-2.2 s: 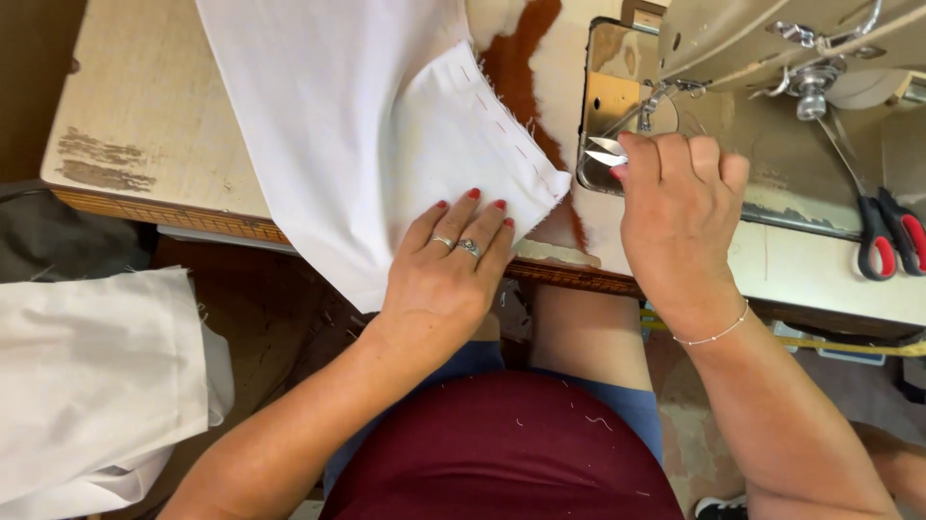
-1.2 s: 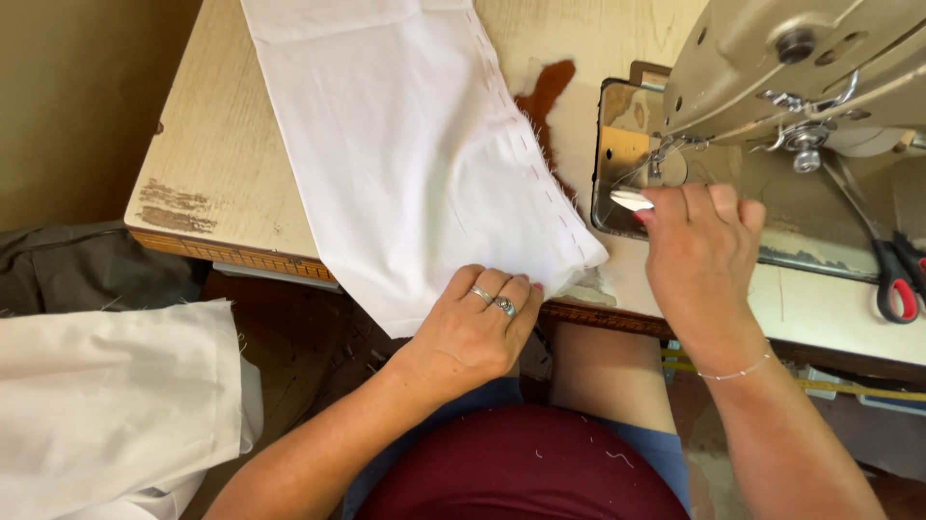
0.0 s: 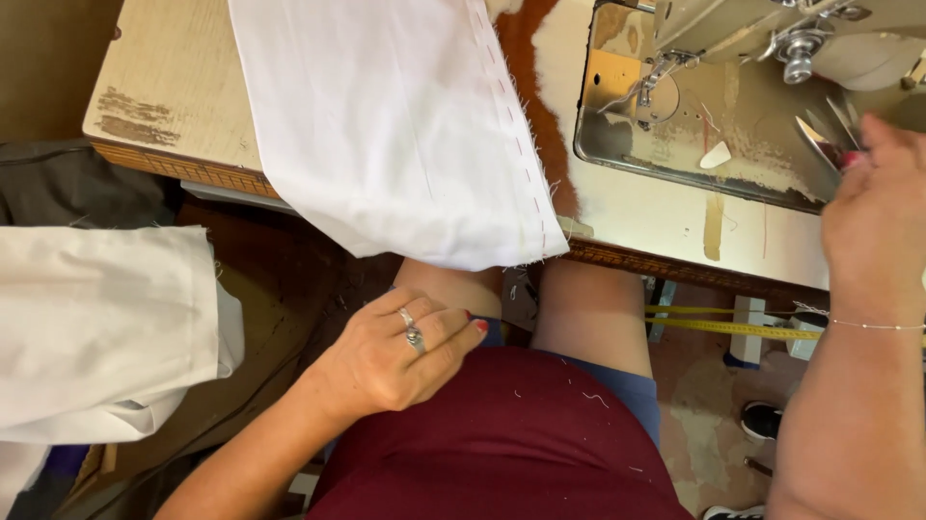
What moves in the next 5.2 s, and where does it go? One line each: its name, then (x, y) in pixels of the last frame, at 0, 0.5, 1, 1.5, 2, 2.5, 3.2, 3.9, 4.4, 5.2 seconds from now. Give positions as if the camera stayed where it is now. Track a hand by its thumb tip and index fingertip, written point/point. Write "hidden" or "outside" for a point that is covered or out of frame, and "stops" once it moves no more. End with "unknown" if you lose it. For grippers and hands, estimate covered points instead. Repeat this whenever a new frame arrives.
white fabric panel with red basting stitches: (394, 101) (398, 132) (388, 91) (368, 42) (371, 31) (387, 94) (376, 83) (424, 119) (442, 128) (382, 49)
left hand: (471, 326)/(475, 331) (502, 254)/(514, 263) (545, 261)/(538, 259) (546, 253)/(534, 255) (543, 251)/(534, 251) (544, 237)/(530, 231) (537, 242)/(527, 235) (514, 54)/outside (515, 54)/outside (593, 173)/(554, 179)
right hand: (868, 162)/(876, 120) (607, 274)/(597, 274) (565, 269)/(564, 264) (558, 261)/(561, 266) (562, 250)/(568, 261) (584, 233)/(589, 237) (561, 243)/(573, 253) (594, 243)/(591, 257) (601, 241)/(608, 255) (598, 197)/(605, 215)

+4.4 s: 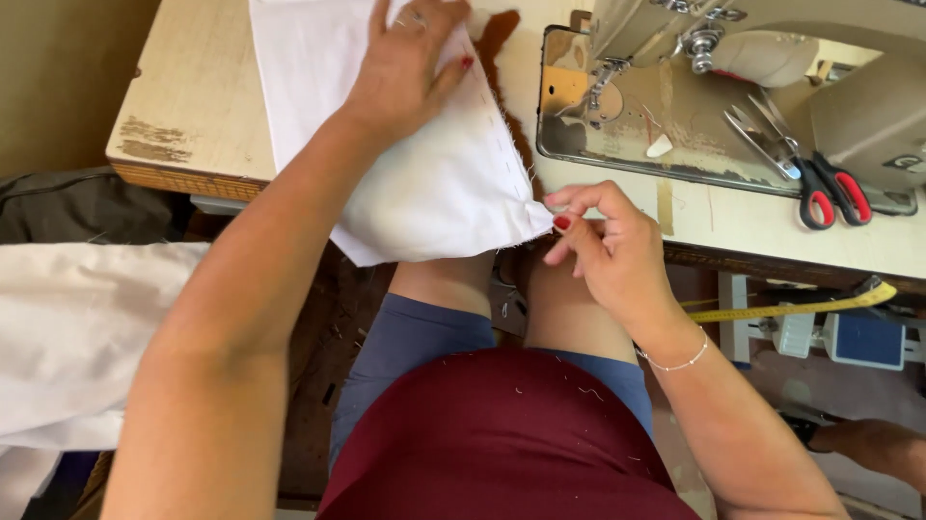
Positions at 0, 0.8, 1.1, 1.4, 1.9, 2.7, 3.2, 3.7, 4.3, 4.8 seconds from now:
white fabric panel with red basting stitches: (420, 144) (366, 79) (365, 72) (367, 80) (369, 73) (386, 133) (382, 143) (354, 116) (360, 134) (365, 136)
left hand: (475, 78)/(467, 26) (552, 170)/(519, 178) (544, 170)/(513, 179) (532, 168)/(520, 174) (521, 171)/(513, 175) (456, 77)/(385, 56) (427, 16)/(369, 7) (589, 154)/(551, 152) (605, 157)/(584, 155) (616, 182)/(612, 177)
right hand: (561, 222)/(568, 232) (555, 186)/(562, 200) (579, 176)/(586, 189) (547, 203)/(555, 214) (586, 201)/(593, 212) (658, 230)/(661, 234) (672, 214)/(672, 213) (703, 158)/(705, 163) (712, 168)/(716, 161) (782, 163)/(769, 124)

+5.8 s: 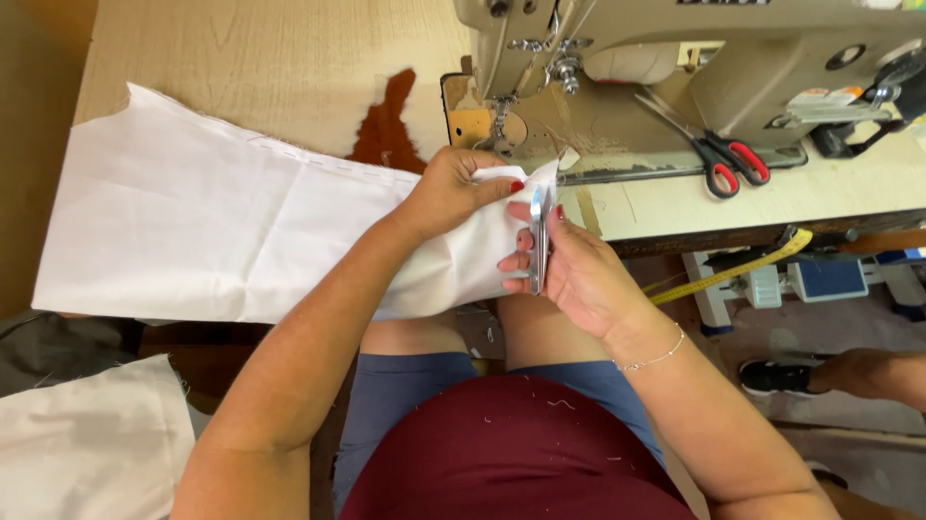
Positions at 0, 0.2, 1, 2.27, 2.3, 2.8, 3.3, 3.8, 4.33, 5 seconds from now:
small metal thread snips: (538, 240) (534, 239) (577, 185) (525, 231) (524, 231) (626, 185) (600, 183) (585, 180) (530, 257) (540, 197)
left hand: (522, 183)/(524, 183) (522, 184)/(523, 183) (514, 173)/(520, 181) (512, 169)/(521, 172) (511, 169)/(521, 172) (512, 170)/(515, 183) (510, 172)/(517, 181) (515, 179)/(525, 177) (503, 202)/(512, 209) (499, 219)/(505, 205)
right hand: (549, 216)/(509, 217) (544, 217)/(512, 212) (544, 189)/(563, 182) (533, 196)/(502, 203) (535, 194)/(505, 200) (570, 175)/(600, 170) (563, 171)/(573, 177) (539, 195)/(555, 184) (525, 218)/(518, 228) (544, 203)/(538, 179)

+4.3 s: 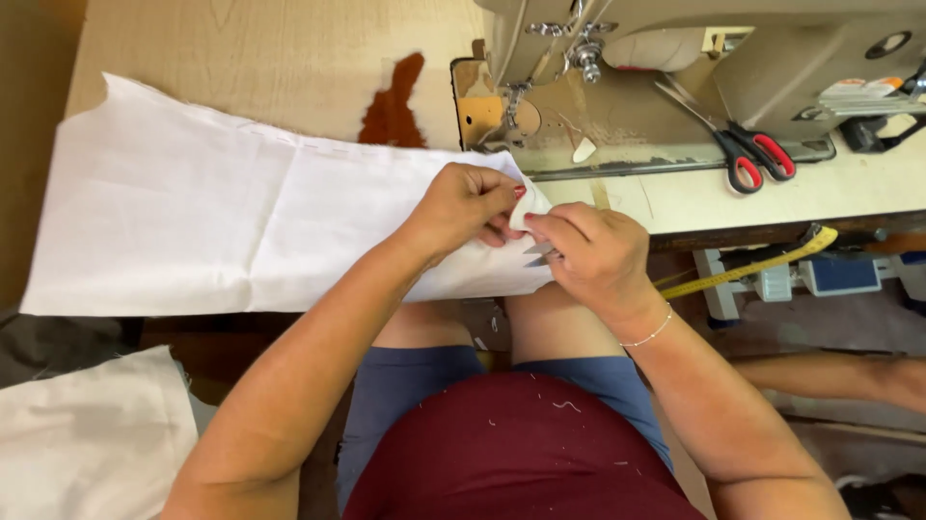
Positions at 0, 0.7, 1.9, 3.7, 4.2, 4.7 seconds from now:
white fabric panel with red basting stitches: (275, 214) (274, 212) (275, 212) (243, 241) (289, 233) (336, 192)
small metal thread snips: (547, 254) (558, 191) (562, 206) hidden (532, 275) (604, 108)
left hand: (518, 195)/(527, 202) (512, 212)/(519, 197) (509, 214)/(522, 198) (488, 186)/(481, 173) (313, 183)/(261, 128) (298, 101)/(311, 97)
right hand: (542, 213)/(535, 224) (562, 197)/(557, 172) (522, 214)/(552, 183) unknown

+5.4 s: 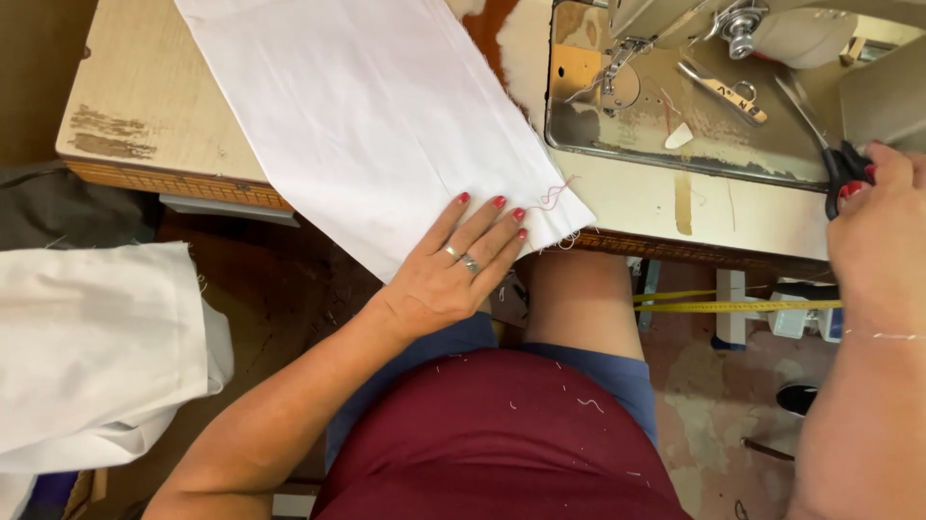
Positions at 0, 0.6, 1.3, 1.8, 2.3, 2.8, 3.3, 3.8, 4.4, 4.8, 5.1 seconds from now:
white fabric panel with red basting stitches: (383, 116) (337, 71) (345, 77) (370, 54) (401, 48) stops
scissors with red and black handles: (835, 156) (872, 189) (807, 198) (842, 163) hidden hidden hidden hidden (817, 154) stops
plain white fabric panel: (94, 332) (94, 332) (94, 332) (94, 332) (94, 332) (94, 332) outside outside outside (200, 119) (366, 54)
left hand: (502, 245)/(524, 232) (539, 230)/(532, 198) (530, 317)/(498, 308) (432, 153)/(390, 70) (437, 168)/(413, 91) outside outside unknown
right hand: (863, 192)/(865, 153) (879, 229)/(906, 188) (802, 238)/(819, 188) (839, 211)/(864, 166) unknown

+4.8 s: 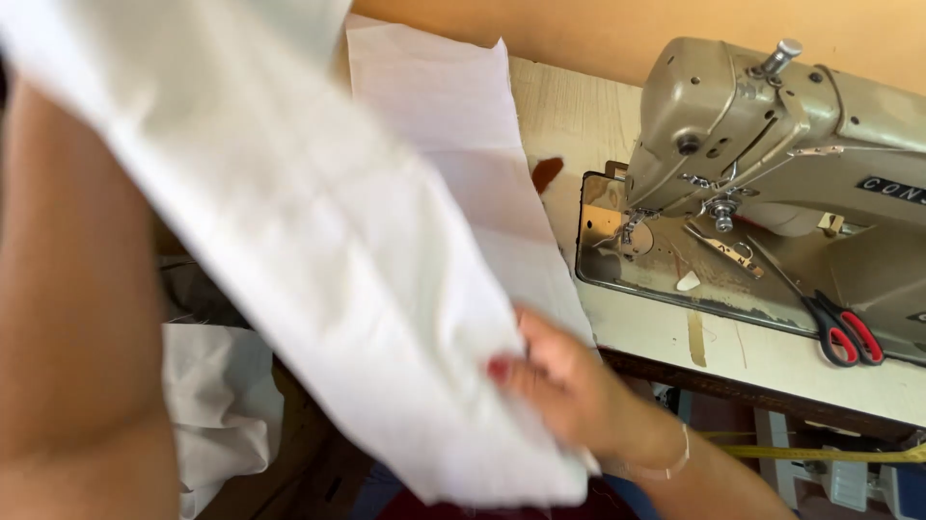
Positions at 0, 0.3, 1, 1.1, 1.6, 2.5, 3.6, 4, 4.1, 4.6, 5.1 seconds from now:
plain white fabric panel: (318, 246) (438, 205) (448, 213) (450, 218) (450, 215) (445, 213) (410, 254) (412, 255) (409, 256) (427, 261) (374, 276)
left hand: (260, 22)/(288, 22) (278, 84)/(325, 111) (376, 128)/(371, 83) (384, 129)/(371, 120) (406, 56)/(395, 70) (404, 23)/(396, 10) (305, 131)/(306, 114) (331, 161)/(335, 142) (321, 154)/(324, 135) (292, 137)/(297, 118) (289, 139)/(297, 116)
right hand: (495, 357)/(469, 320) (522, 270)/(532, 226) (528, 309)/(519, 271) (530, 310)/(519, 276) (537, 305)/(520, 286) (534, 311)/(516, 288) (564, 323)/(565, 285) (582, 339)/(588, 295) (584, 341)/(589, 298) (581, 343)/(584, 303) (399, 414)/(381, 408)

